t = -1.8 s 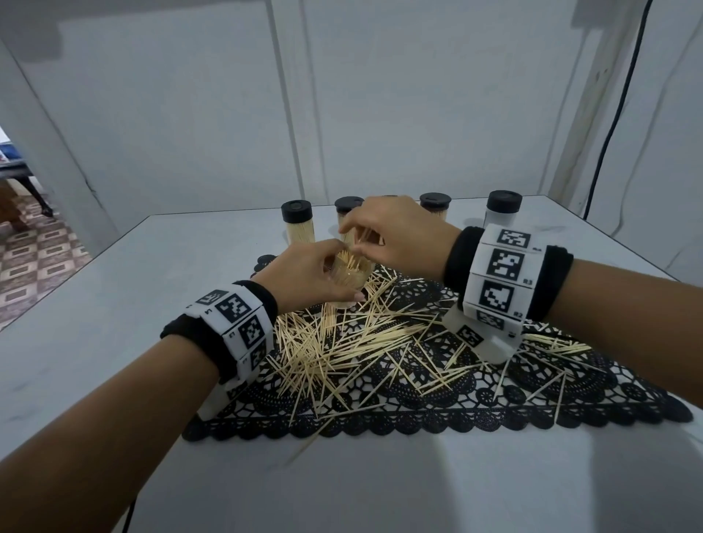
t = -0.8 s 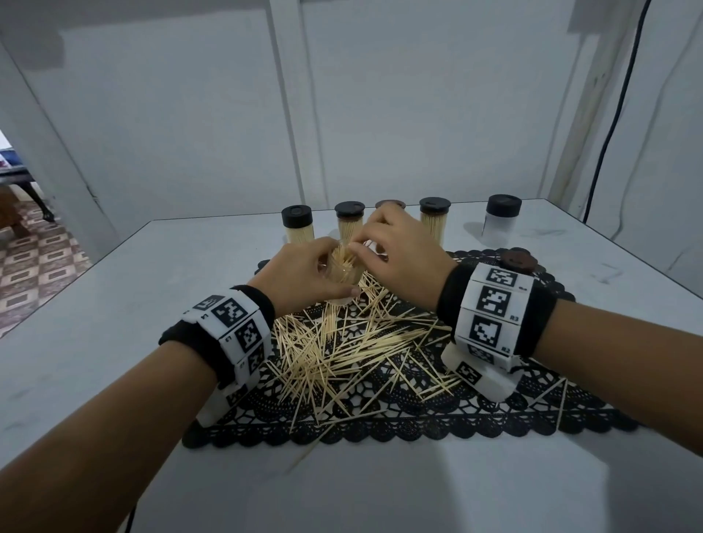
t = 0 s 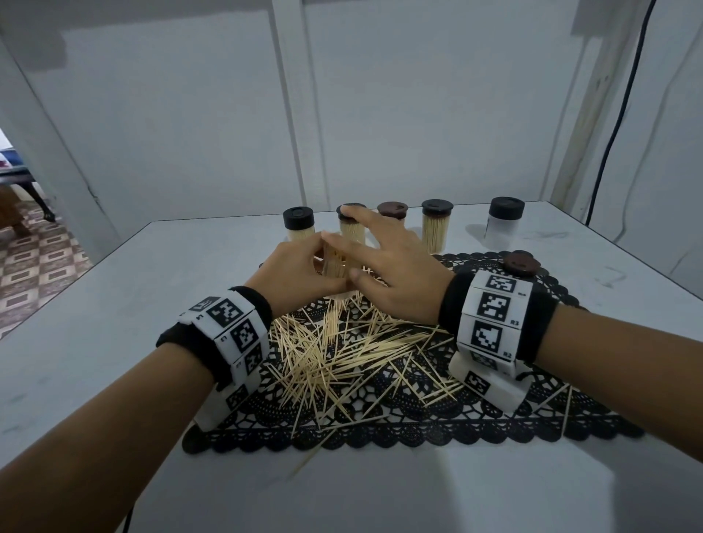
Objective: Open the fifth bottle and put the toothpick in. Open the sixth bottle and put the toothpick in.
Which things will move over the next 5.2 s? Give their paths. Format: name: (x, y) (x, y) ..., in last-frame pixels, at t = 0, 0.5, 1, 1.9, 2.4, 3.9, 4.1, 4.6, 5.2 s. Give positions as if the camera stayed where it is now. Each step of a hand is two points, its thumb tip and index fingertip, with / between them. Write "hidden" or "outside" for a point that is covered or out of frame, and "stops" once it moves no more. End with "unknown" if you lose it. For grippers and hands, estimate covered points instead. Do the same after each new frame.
clear bottle full of toothpicks: (337, 267) (336, 265) (338, 259) (342, 283) (341, 283) (380, 233) (401, 239) (471, 223) (478, 219)
brown bottle lid: (522, 263) (522, 263) (522, 263) (522, 263) (512, 261) (394, 194) (412, 202) (493, 177) (491, 185)
left hand: (357, 277)/(348, 254) (352, 279)/(346, 249) (357, 274)/(345, 238) (361, 287)/(343, 262) (360, 288)/(343, 261) (378, 176)/(400, 203) (405, 202)/(418, 215) (488, 202)/(491, 166) (504, 200)/(472, 189)
right hand: (351, 268)/(327, 237) (356, 270)/(323, 234) (364, 269)/(338, 253) (446, 181)/(436, 188) (503, 275)/(497, 260) (390, 189)/(378, 217) (411, 193)/(399, 223) (522, 143)/(480, 219) (501, 221)/(494, 200)

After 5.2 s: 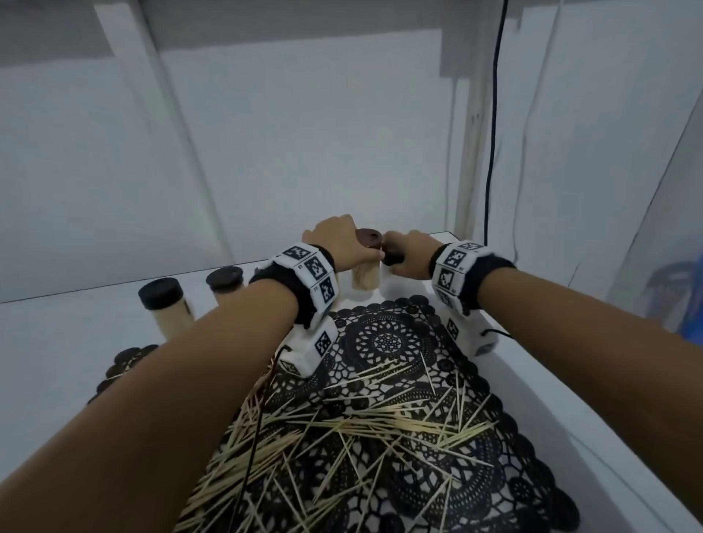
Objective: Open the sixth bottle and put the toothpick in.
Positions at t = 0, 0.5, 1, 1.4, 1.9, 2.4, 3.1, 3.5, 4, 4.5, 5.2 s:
clear bottle full of toothpicks: (367, 269) (371, 281) (363, 285) stops
brown bottle lid: (368, 237) (372, 254) (368, 257) stops
translucent plastic bottle: (392, 275) (410, 257) (360, 255) (312, 275) (265, 278) (120, 355) (139, 368) (140, 374) (147, 378) (151, 369) (149, 369)
black bottle cap: (392, 254) (412, 231) (361, 228) (340, 257) (362, 326) (355, 340) stops
left hand: (385, 251)/(356, 239) (390, 266)/(354, 258) (398, 282)/(380, 260) (339, 303)/(323, 272) (297, 308)/(273, 270) (142, 404)/(151, 335) (176, 413)/(162, 353) (155, 426)/(164, 354) (165, 433)/(175, 361) (189, 410)/(170, 355) (186, 410)/(168, 356)
right hand: (391, 268)/(384, 245) (403, 244)/(406, 221) (333, 220)/(371, 227) (330, 221)/(349, 247) (363, 320)/(377, 312) (454, 407)/(416, 370) (385, 408)/(378, 409) (334, 375)/(320, 372) (413, 364)/(411, 359) (394, 430)/(380, 422) (372, 469)/(370, 478)

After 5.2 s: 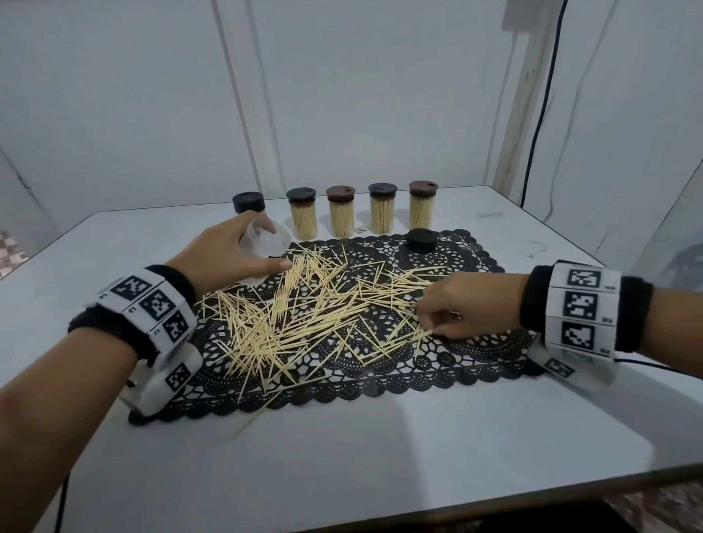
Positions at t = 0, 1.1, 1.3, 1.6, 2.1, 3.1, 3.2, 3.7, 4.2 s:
translucent plastic bottle: (265, 241) (266, 242) (270, 243) (271, 241) (276, 246) (277, 251) (277, 251) (275, 256) (277, 258)
bunch of toothpicks: hidden (378, 291) (381, 294) (379, 292) (373, 295) (272, 184) (272, 203) (267, 205) (275, 232)
left hand: (301, 264)/(279, 233) (298, 265)/(283, 234) (308, 273)/(284, 236) (298, 270)/(282, 224) (295, 275)/(291, 228) (294, 276)/(285, 247) (294, 275)/(283, 249) (291, 278)/(276, 252) (295, 275)/(283, 249)
right hand: (430, 328)/(429, 332) (385, 298)/(372, 283) (384, 295)/(382, 291) (385, 286)/(393, 288) (381, 285)/(384, 291) (271, 193)/(266, 195) (271, 212)/(266, 215) (266, 218)/(262, 221) (268, 237)/(281, 249)

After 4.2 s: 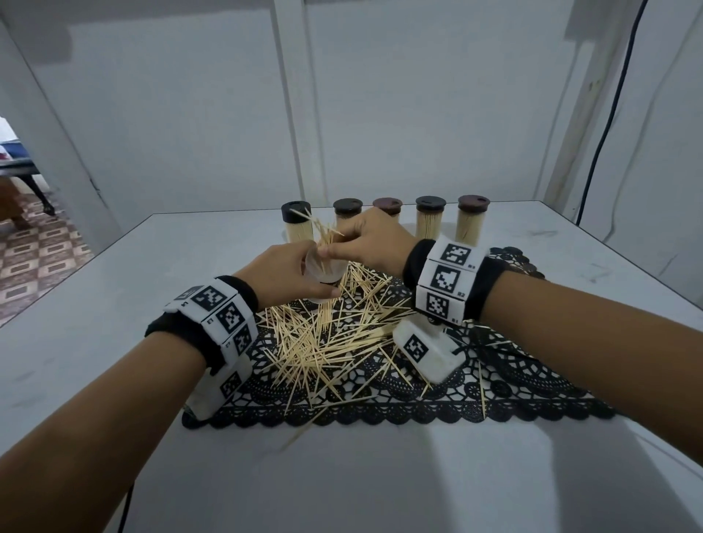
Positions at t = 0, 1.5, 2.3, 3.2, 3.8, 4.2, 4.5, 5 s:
translucent plastic bottle: (324, 269) (311, 244) (311, 243) stops
bunch of toothpicks: (325, 244) (314, 253) (313, 249) stops
left hand: (342, 288)/(329, 260) (327, 264)/(311, 232) (328, 264)/(311, 233) (328, 263)/(312, 234) (325, 258)/(307, 228) stops
right hand: (319, 249)/(330, 261) (337, 267)/(353, 261) (349, 255)/(339, 263) (342, 287)/(335, 293) (309, 315)/(329, 295) (338, 318)/(310, 306) (334, 309)/(366, 312) (360, 357)/(354, 317)

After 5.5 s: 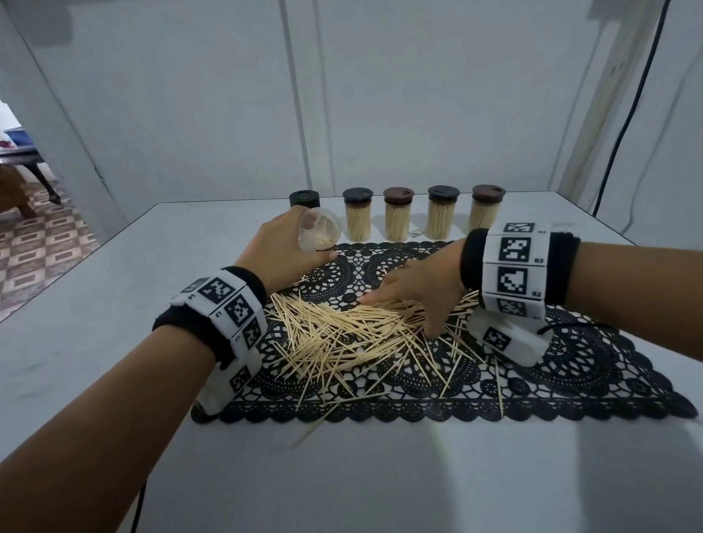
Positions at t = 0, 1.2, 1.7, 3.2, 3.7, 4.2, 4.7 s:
translucent plastic bottle: (319, 230) (318, 230) (317, 231) (330, 263) (330, 260) (326, 246) (328, 241)
bunch of toothpicks: (387, 316) (373, 328) (373, 310) (332, 242) (334, 247) stops
left hand: (337, 251)/(316, 219) (337, 251)/(316, 219) (337, 251)/(316, 221) (350, 276)/(337, 256) (351, 272)/(337, 248) (347, 267)/(334, 234) (344, 266)/(334, 223)
right hand: (420, 340)/(356, 297) (374, 339)/(376, 329) (375, 321)/(390, 311) (320, 238)/(323, 235) (323, 228)/(325, 232) (329, 234)/(328, 236) (356, 210)/(360, 219)

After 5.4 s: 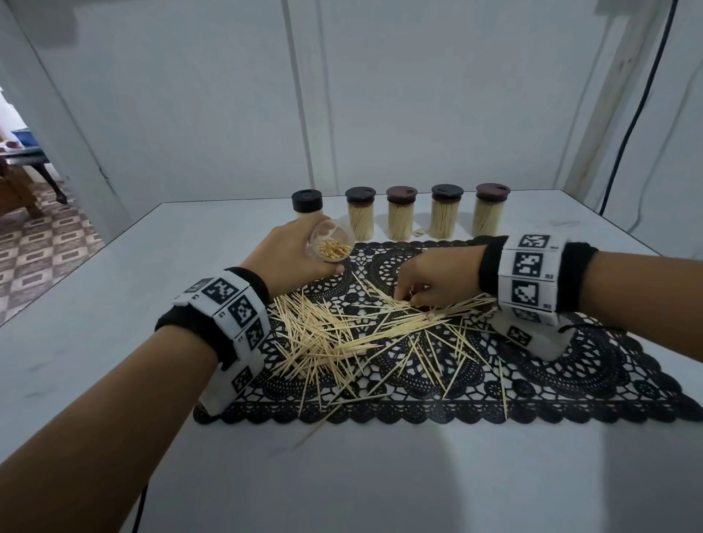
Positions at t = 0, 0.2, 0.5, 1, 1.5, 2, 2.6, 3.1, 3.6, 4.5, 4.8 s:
translucent plastic bottle: (330, 242) (330, 242) (330, 242) (330, 242) (330, 241) (339, 257) (341, 271) (342, 268) (339, 246) stops
bunch of toothpicks: (409, 320) (404, 325) (408, 325) (393, 322) (389, 317) (365, 179) (339, 246) (342, 259) stops
left hand: (345, 267)/(336, 226) (345, 267)/(337, 226) (345, 269)/(336, 227) (345, 267)/(336, 225) (346, 268)/(336, 228) (356, 281)/(343, 246) (360, 284)/(347, 268) (359, 284)/(345, 258) (355, 272)/(348, 228) (352, 270)/(347, 225) (352, 268)/(349, 221)
right hand: (406, 296)/(391, 298) (410, 312)/(393, 308) (415, 336)/(408, 312) (400, 323)/(401, 316) (396, 315)/(401, 320) (359, 188)/(358, 198) (326, 251)/(336, 259) (336, 245)/(334, 250) (363, 258)/(327, 237) (336, 235)/(337, 238) (365, 255)/(326, 237)

